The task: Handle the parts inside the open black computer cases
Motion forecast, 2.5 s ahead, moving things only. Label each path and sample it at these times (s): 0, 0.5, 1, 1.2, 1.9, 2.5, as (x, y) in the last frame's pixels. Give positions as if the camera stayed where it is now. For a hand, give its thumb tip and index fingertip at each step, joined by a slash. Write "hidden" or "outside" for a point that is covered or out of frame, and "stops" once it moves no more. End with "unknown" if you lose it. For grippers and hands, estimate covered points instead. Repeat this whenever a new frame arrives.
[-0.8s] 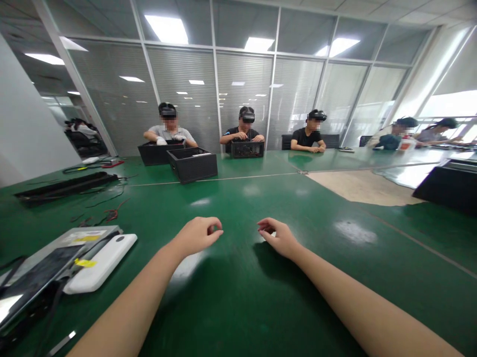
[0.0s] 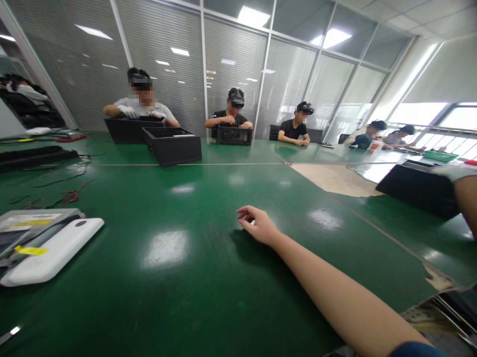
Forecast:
open black computer case with dark blue fan: (421, 188) (421, 188) (421, 188) (421, 188) (421, 188) (356, 194)
right hand: (242, 222)/(237, 213) (242, 222)/(238, 212) (243, 222)/(238, 213) (244, 221)/(239, 212) (242, 221)/(238, 211) (267, 172)/(282, 156)

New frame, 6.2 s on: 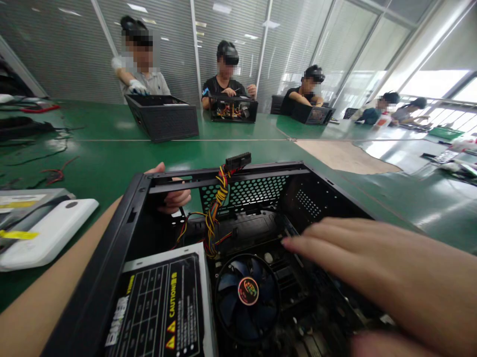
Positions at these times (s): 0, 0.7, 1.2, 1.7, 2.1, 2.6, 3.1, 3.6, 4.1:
open black computer case with dark blue fan: (224, 268) (231, 210) (261, 239) (183, 156) (153, 121) stops
right hand: (315, 322)/(295, 270) (347, 184)/(340, 165) (296, 283)/(307, 287) (196, 191)/(209, 187) (203, 200)/(202, 181) (257, 197)/(253, 193) stops

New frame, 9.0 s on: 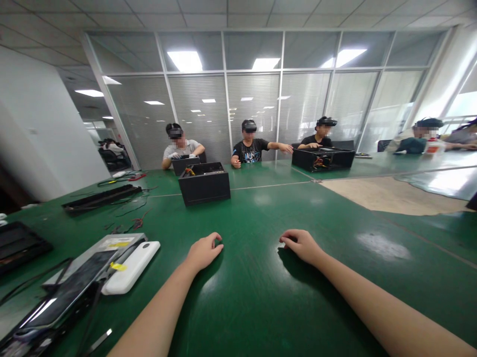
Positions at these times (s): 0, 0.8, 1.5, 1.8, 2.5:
open black computer case with red card: (473, 202) (473, 202) (473, 202) (473, 202) (427, 217)
right hand: (283, 240)/(280, 243) (284, 240)/(282, 243) (284, 240)/(282, 243) (284, 239)/(282, 243) (301, 195)/(318, 177)

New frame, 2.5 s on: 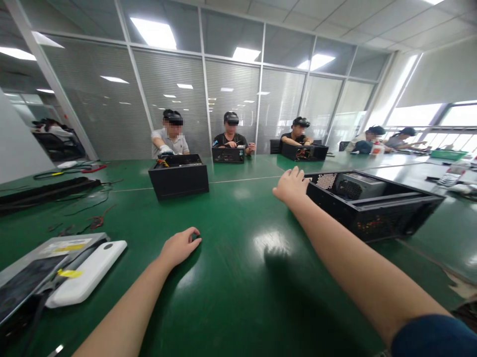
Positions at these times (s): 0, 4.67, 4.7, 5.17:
open black computer case with red card: (369, 203) hidden hidden (228, 224)
right hand: (276, 189)/(291, 171) (348, 305)/(364, 310) (341, 315)/(361, 321) (244, 249)/(258, 252)

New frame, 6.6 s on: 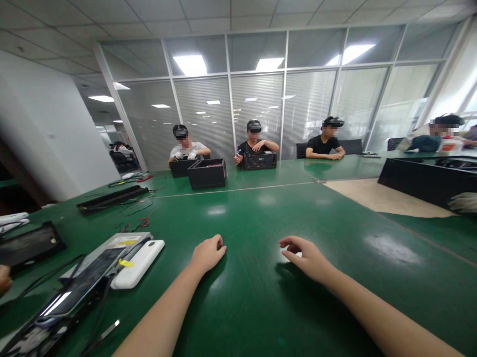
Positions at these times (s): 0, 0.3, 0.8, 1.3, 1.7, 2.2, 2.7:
left hand: (225, 247)/(221, 247) (225, 246)/(223, 242) (227, 246)/(224, 240) (227, 246)/(225, 241) (227, 246)/(225, 241) (229, 243)/(225, 236) (228, 246)/(226, 236)

